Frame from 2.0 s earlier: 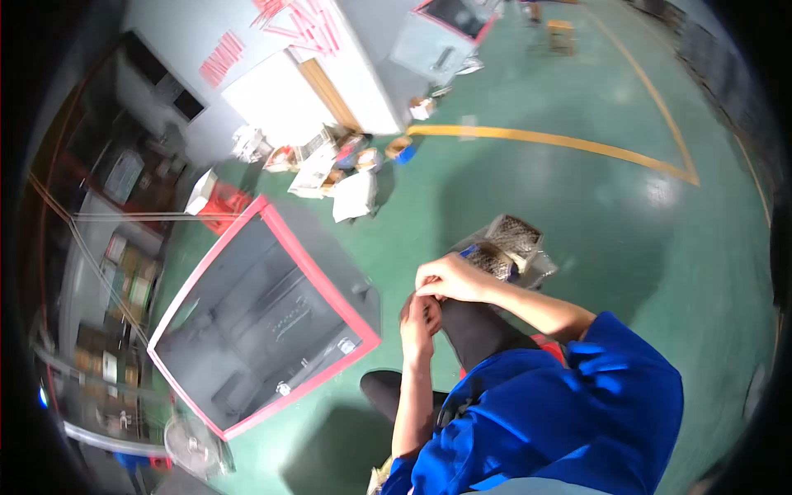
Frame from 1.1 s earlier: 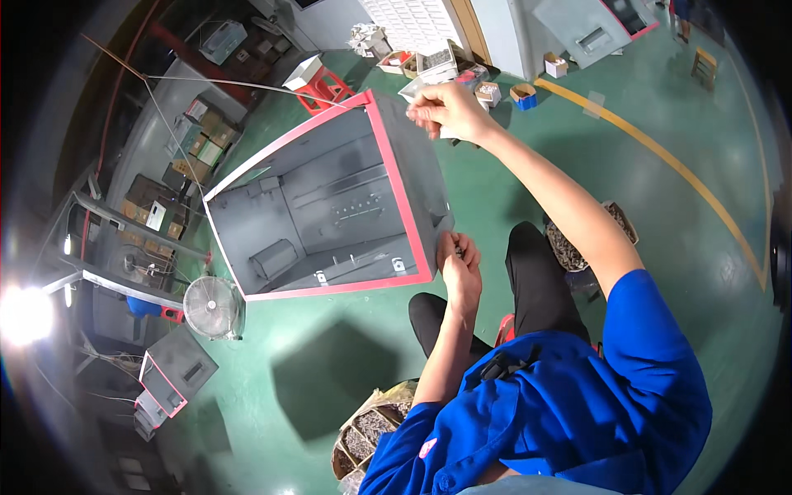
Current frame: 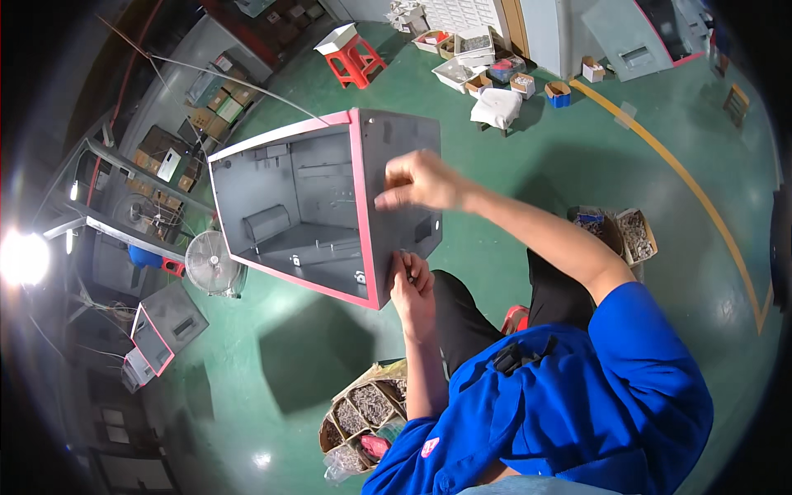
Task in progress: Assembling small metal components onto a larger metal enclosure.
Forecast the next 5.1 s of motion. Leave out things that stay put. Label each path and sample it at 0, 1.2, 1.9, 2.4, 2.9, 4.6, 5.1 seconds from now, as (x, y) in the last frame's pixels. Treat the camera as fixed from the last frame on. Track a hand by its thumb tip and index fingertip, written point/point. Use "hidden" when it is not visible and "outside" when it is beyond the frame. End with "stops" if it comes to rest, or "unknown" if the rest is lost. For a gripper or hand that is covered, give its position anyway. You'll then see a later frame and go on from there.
gray metal enclosure with red rim: (324, 204) (337, 211) (322, 224) (221, 296) stops
handful of small cylindrical plugs: (412, 278) (380, 297) (351, 317) (389, 303) (423, 291) (450, 343) (432, 321)
left hand: (395, 256)/(408, 267) (366, 278)/(375, 271) (331, 304)/(337, 296) (384, 296)/(383, 288) (415, 279)/(417, 274) (454, 325)/(463, 318) (399, 303)/(435, 281)
right hand: (382, 199)/(394, 190) (347, 178)/(352, 172) (422, 214)/(433, 207) (574, 225)/(578, 224) (587, 242)/(587, 228) (587, 243)/(584, 245) (553, 243)/(553, 228)

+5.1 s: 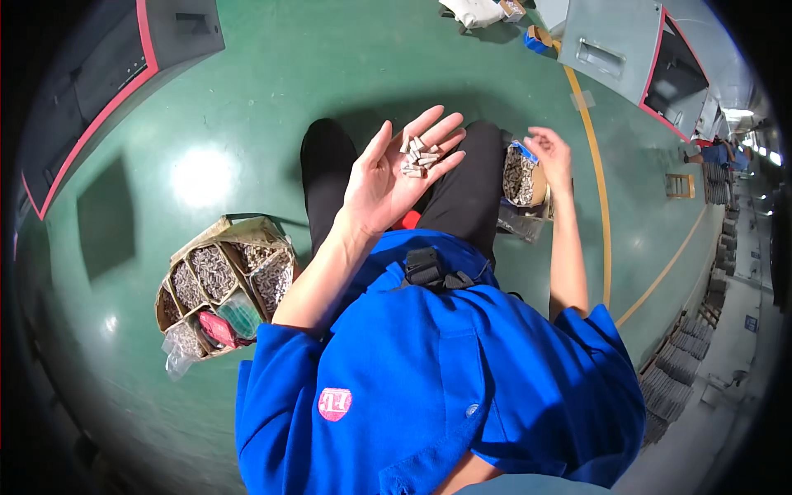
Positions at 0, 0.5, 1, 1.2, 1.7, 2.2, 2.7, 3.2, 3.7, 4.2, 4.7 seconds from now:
gray metal enclosure with red rim: (631, 64) (631, 64) (631, 64) (631, 64) (631, 64) (602, 39) (599, 30) (582, 23) (587, 17) (637, 24) (642, 102)
handful of small cylindrical plugs: (418, 157) (413, 181) (400, 180) (399, 185) (385, 184) (384, 185) (381, 185) (383, 187) (379, 188) (378, 190) (361, 207)
left hand: (386, 118)/(440, 112) (391, 145)/(428, 145) (396, 154)/(421, 145) (396, 157)/(422, 149) (380, 162)/(403, 151) (380, 160)/(403, 149) (374, 162)/(397, 151) (379, 162)/(401, 153) (378, 164)/(397, 156) (385, 173)/(401, 167) (369, 186)/(376, 188)
right hand: (525, 143)/(530, 131) (427, 177)/(420, 161) (470, 86)/(474, 82) (532, 34)/(530, 30) (545, 14)/(548, 11) outside outside outside outside (512, 90)/(567, 62) (513, 128)/(541, 99)

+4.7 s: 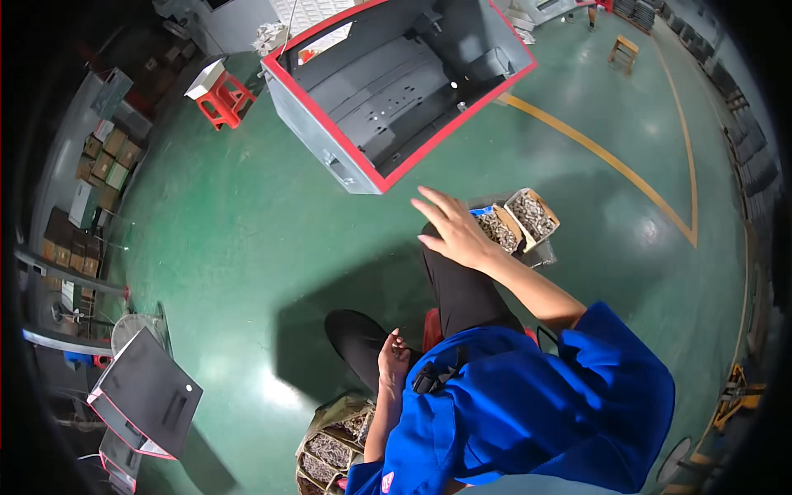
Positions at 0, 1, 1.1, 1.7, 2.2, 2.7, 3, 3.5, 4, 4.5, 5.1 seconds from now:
handful of small cylindrical plugs: (398, 351) (410, 346) (409, 347) (407, 349) (398, 322) (396, 322) (402, 323) (403, 333) (403, 334) (404, 331) (386, 337)
left hand: (393, 333)/(399, 331) (408, 329)/(415, 328) (409, 329)/(416, 328) (406, 330)/(413, 329) (376, 310)/(398, 294) (346, 317)/(396, 284) (347, 320)/(400, 287) (348, 323)/(397, 295) (346, 323)/(403, 290) (341, 326)/(403, 289) (367, 297)/(400, 266)
right hand: (426, 235)/(419, 199) (483, 243)/(488, 237) (484, 242)/(488, 237) (480, 234)/(488, 238) (495, 220)/(488, 226) (489, 228)/(500, 231) (423, 281)/(415, 277) (409, 325)/(399, 319) (414, 330)/(402, 326) (415, 321)/(406, 315) (417, 331)/(414, 322)

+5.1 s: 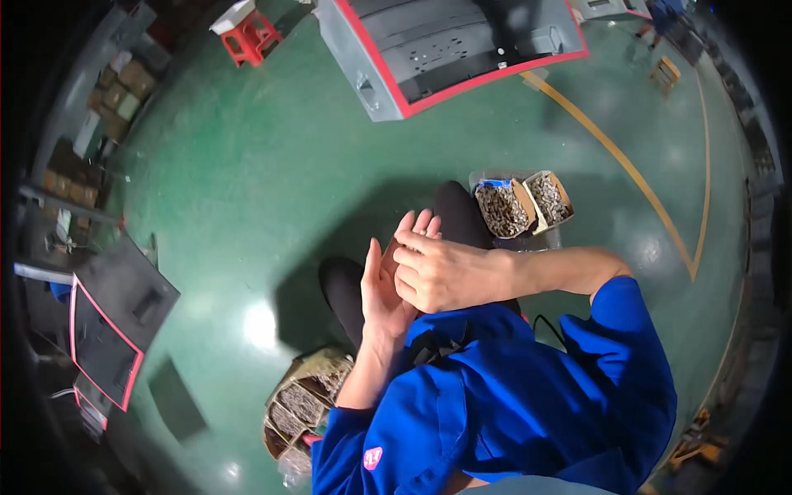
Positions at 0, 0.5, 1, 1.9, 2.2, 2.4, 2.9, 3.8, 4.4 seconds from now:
gray metal enclosure with red rim: (445, 47) (445, 47) (445, 47) (443, 31) (442, 28) (478, 16) (474, 16) (401, 51) (401, 51)
handful of small cylindrical plugs: (384, 288) (370, 291) (353, 311) (353, 313) (352, 317) (352, 308) (358, 312) (370, 308) (386, 299)
left hand: (373, 238)/(414, 212) (364, 263)/(371, 253) (344, 291)/(347, 277) (344, 296)/(346, 282) (342, 301)/(344, 287) (343, 289)/(346, 275) (351, 288)/(354, 273) (361, 292)/(366, 282) (375, 273)/(387, 270)
right hand: (420, 285)/(419, 274) outside outside (336, 1)/(326, 11) (328, 10)/(324, 17) outside/(343, 1) (358, 4)/(355, 14) (362, 23)/(360, 14) (496, 208)/(500, 202)

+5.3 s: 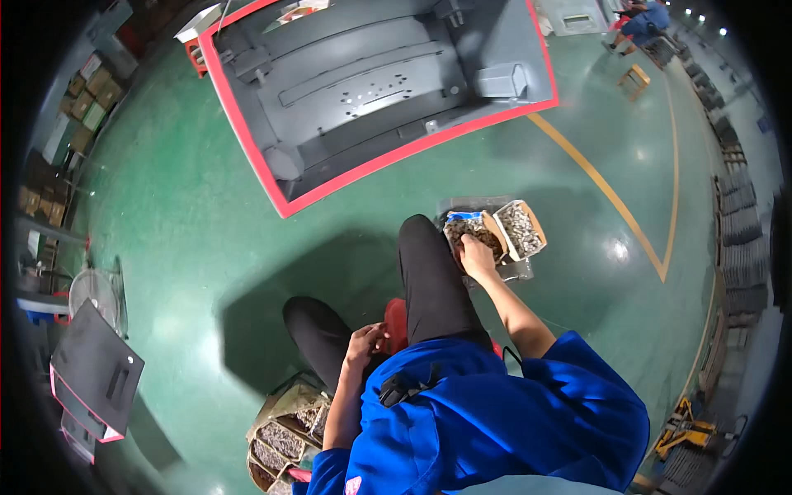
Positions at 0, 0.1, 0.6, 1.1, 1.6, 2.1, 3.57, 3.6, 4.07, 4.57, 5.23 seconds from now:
gray metal enclosure with red rim: (371, 93) (371, 93) (371, 93) (371, 93) (371, 93) (371, 93) (371, 93) (371, 93) (262, 193) (244, 219) (242, 210)
handful of small cylindrical plugs: (375, 343) (375, 342) (375, 340) (369, 337) (419, 274) (393, 293) (348, 318) (346, 315) (368, 315) (338, 323) (299, 331)
second handful of small cylindrical plugs: hidden hidden (470, 239) (487, 234) (454, 254) hidden hidden hidden hidden hidden hidden
left hand: (377, 325)/(384, 323) (376, 325)/(386, 324) (374, 324)/(381, 323) (369, 320)/(377, 322) (382, 266)/(411, 242) (360, 277)/(375, 240) (334, 296)/(341, 277) (334, 295)/(341, 277) (356, 292)/(365, 284) (395, 304)/(399, 288) (278, 302)/(282, 303)
right hand: (461, 248)/(466, 244) (461, 247)/(466, 245) (465, 235)/(471, 240) (494, 216)/(484, 214) (474, 222)/(434, 219) (445, 247)/(391, 260) (509, 206)/(518, 188) (501, 203)/(510, 183) (422, 233)/(433, 177) (368, 338)/(348, 280) (341, 327)/(336, 318)

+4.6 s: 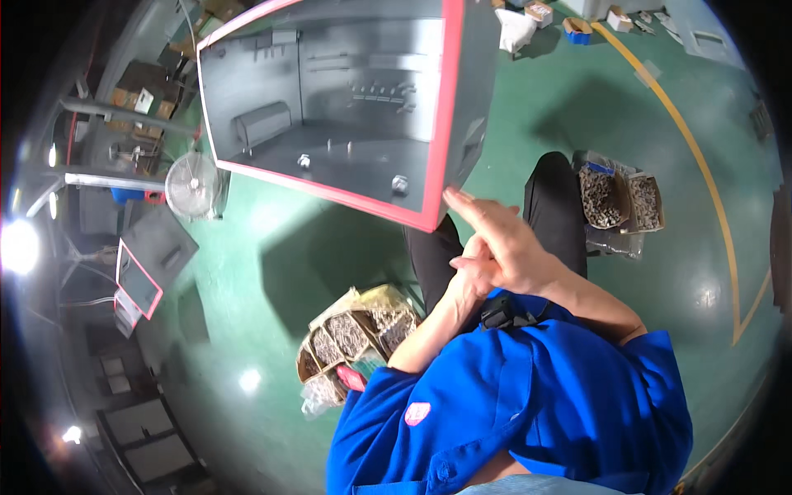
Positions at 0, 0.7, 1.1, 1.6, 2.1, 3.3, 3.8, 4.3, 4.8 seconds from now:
gray metal enclosure with red rim: (346, 105) (354, 104) (358, 93) (211, 189) stops
handful of small cylindrical plugs: (434, 239) (392, 238) (390, 236) (452, 228) (454, 247) (466, 261) hidden hidden hidden
left hand: (498, 237)/(507, 222) (378, 204)/(381, 205) (377, 206)/(381, 206) (430, 202)/(441, 169) (429, 218)/(455, 174) (464, 236)/(475, 236) (481, 261)/(489, 267) (484, 259)/(491, 265) (479, 257)/(482, 262)
right hand: (458, 262)/(454, 194) (435, 244)/(433, 233) (460, 244)/(460, 233) (494, 233)/(493, 223) (475, 256)/(461, 238) (473, 258)/(473, 251) (483, 277)/(483, 272) (480, 271)/(479, 268) (475, 262)/(475, 259)

